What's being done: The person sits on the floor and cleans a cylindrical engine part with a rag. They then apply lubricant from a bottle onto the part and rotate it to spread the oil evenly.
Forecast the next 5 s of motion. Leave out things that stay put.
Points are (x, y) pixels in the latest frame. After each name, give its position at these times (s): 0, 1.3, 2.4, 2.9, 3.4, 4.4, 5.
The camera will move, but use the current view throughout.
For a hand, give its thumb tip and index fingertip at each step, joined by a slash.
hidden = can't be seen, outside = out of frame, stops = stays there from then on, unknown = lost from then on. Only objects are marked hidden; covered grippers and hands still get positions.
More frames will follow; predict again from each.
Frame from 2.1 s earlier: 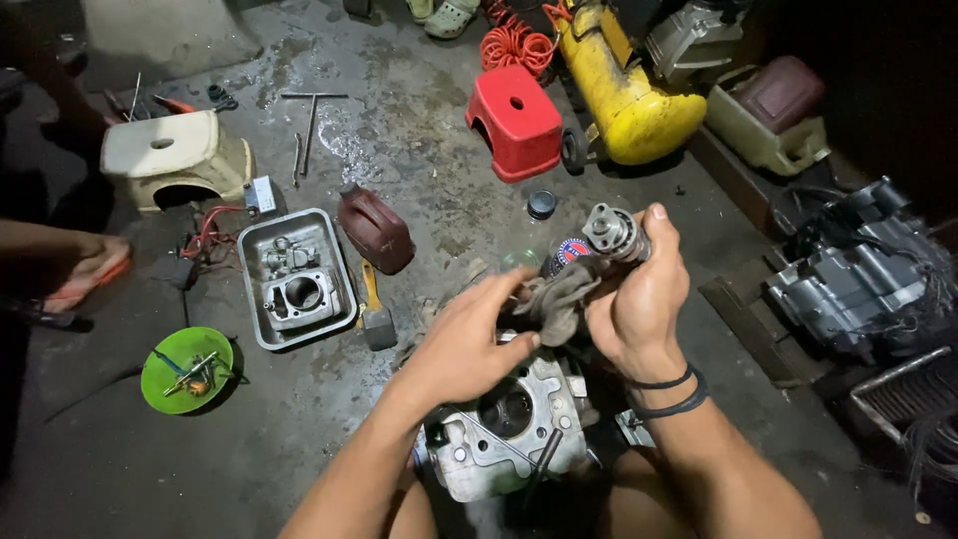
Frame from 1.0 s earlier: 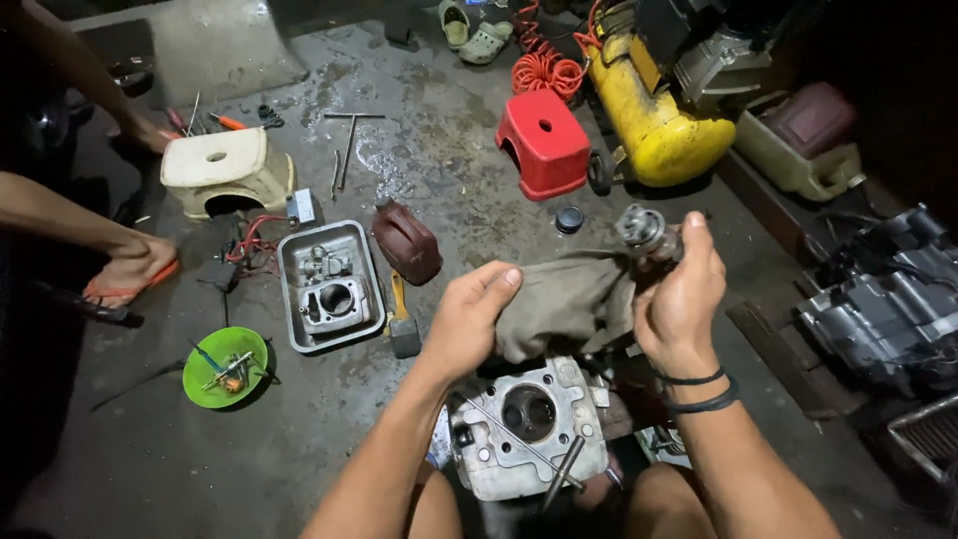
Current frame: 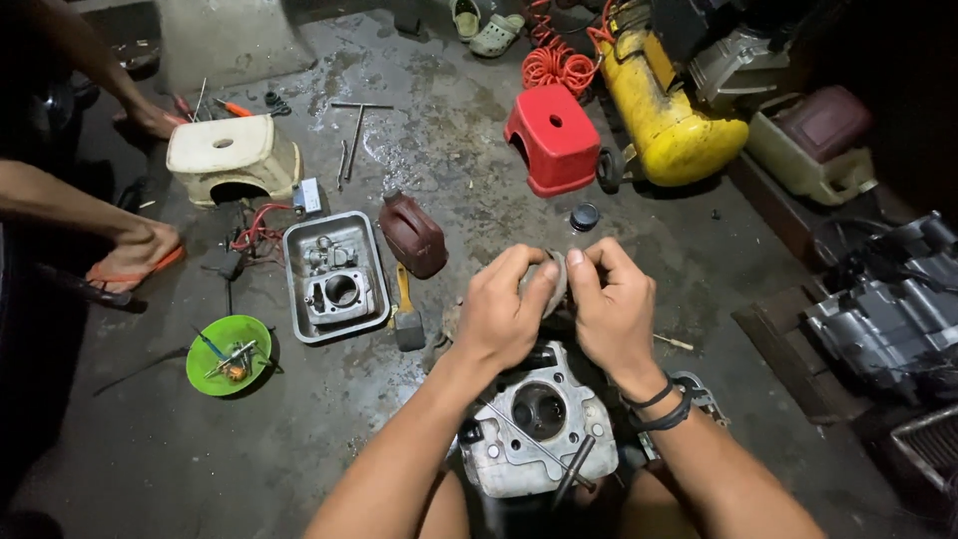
steel camshaft with bearings: (566, 279) (556, 290) (533, 276) (543, 295) (515, 281) (512, 242) (509, 255)
grey cloth rag: (542, 292) (529, 299) (509, 285) (516, 302) (505, 309) (508, 294) (514, 303)
left hand: (554, 268)/(553, 267) (524, 265)/(528, 287) (508, 249)/(515, 268) (509, 258)/(516, 283) (482, 247)/(486, 283) (504, 240)/(503, 247) (481, 244)/(491, 273)
right hand: (574, 255)/(573, 282) (552, 301)/(559, 283) (542, 272)/(532, 296) (532, 309)/(542, 288) (523, 318)/(532, 253) (527, 258)/(536, 255) (540, 279)/(539, 245)

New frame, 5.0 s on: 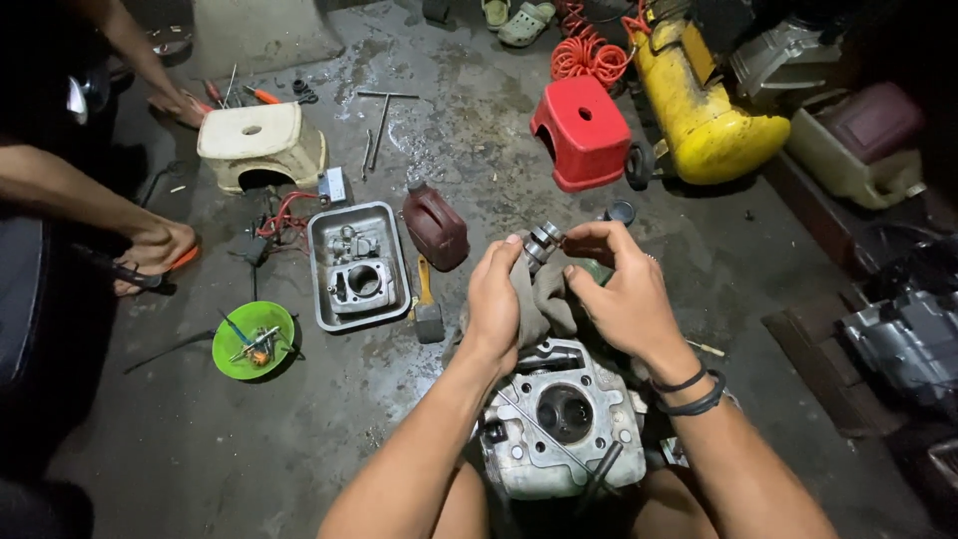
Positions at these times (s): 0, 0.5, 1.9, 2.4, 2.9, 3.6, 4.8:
steel camshaft with bearings: (537, 247) (559, 271) (623, 266) (507, 203) (419, 273) (426, 307) (433, 270)
grey cloth rag: (542, 296) (547, 288) (484, 293) stops
black lubricant bottle with nozzle: hidden hidden hidden hidden (496, 321) (509, 305) (745, 239)
left hand: (510, 234)/(519, 264) (537, 258)/(544, 270) (536, 282)/(530, 250) (503, 233)/(492, 187) (419, 289)/(412, 267) (423, 329)/(421, 299) (430, 298)/(418, 258)
right hand: (568, 273)/(569, 238) (571, 295)/(577, 255) (643, 282)/(672, 265) (551, 224)/(562, 179) (587, 263)/(587, 256) (544, 315)/(544, 292) (820, 194)/(782, 181)

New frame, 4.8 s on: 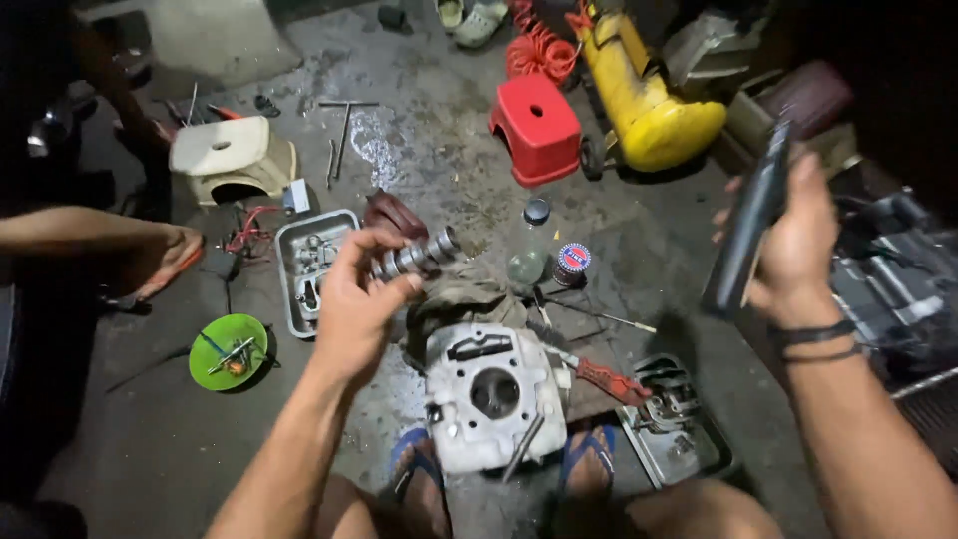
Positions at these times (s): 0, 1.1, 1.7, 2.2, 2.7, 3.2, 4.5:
steel camshaft with bearings: (415, 256) (503, 362) (511, 373) (503, 365) (494, 360) (513, 357) (530, 364)
black lubricant bottle with nozzle: (751, 217) (614, 346) (611, 338) (596, 347) (636, 313) stops
left hand: (414, 286)/(398, 243) (503, 371)/(502, 332) (512, 387)/(514, 340) (498, 378)/(504, 332) (487, 381)/(482, 333) (510, 378)/(504, 334) (518, 375)/(513, 345)
right hand: (817, 162)/(775, 147) (649, 373)/(620, 314) (682, 354)/(600, 306) (634, 381)/(607, 324) (652, 343)/(665, 291) (641, 321)/(658, 282) (580, 410)/(562, 357)

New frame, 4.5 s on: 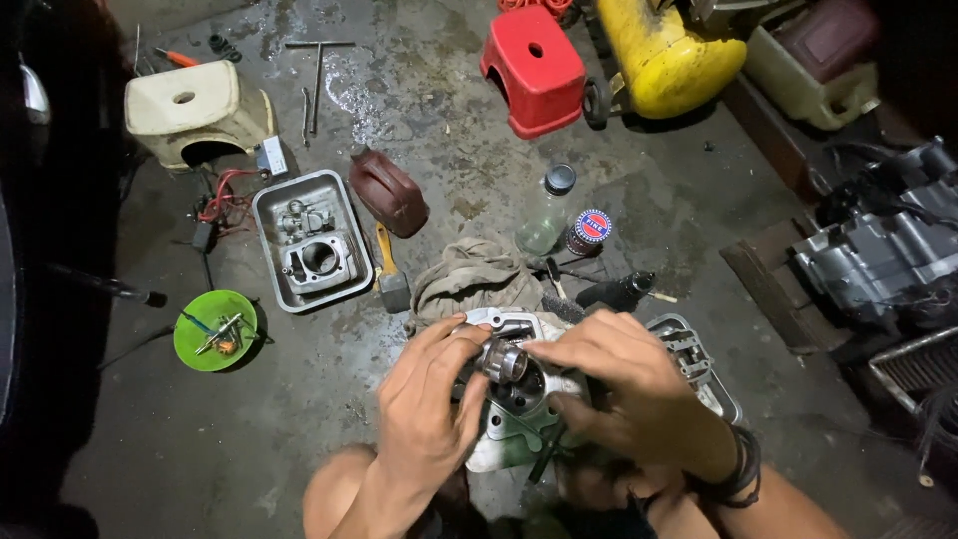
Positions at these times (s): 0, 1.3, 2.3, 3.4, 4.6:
steel camshaft with bearings: (497, 361) (479, 365) (482, 361) (464, 356) (447, 353)
left hand: (487, 372)/(477, 343) (478, 368)/(477, 360) (476, 368)/(477, 351) (477, 376)/(447, 338) (465, 376)/(435, 339)
right hand: (550, 406)/(528, 353) (543, 388)/(517, 369) (558, 347)/(545, 334) (534, 423)/(503, 326) (516, 422)/(482, 361)

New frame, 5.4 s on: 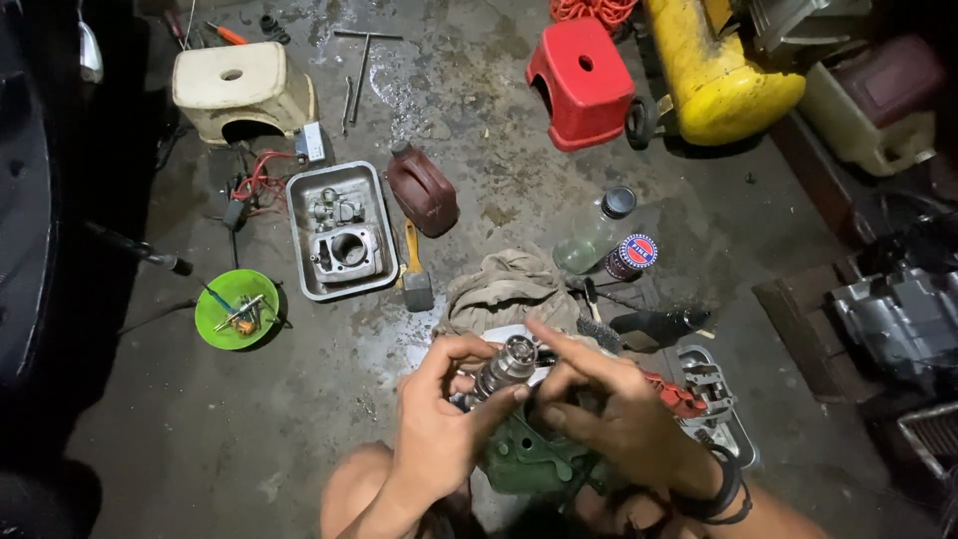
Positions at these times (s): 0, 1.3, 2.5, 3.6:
steel camshaft with bearings: (500, 371) (502, 360) (463, 341) (517, 333)
left hand: (522, 401)/(496, 356) (510, 387)/(486, 353) (455, 322)/(456, 315) (482, 337)/(518, 317)
right hand: (544, 421)/(528, 327) (590, 351)/(564, 281) (506, 305)/(510, 284) (548, 374)/(554, 332)

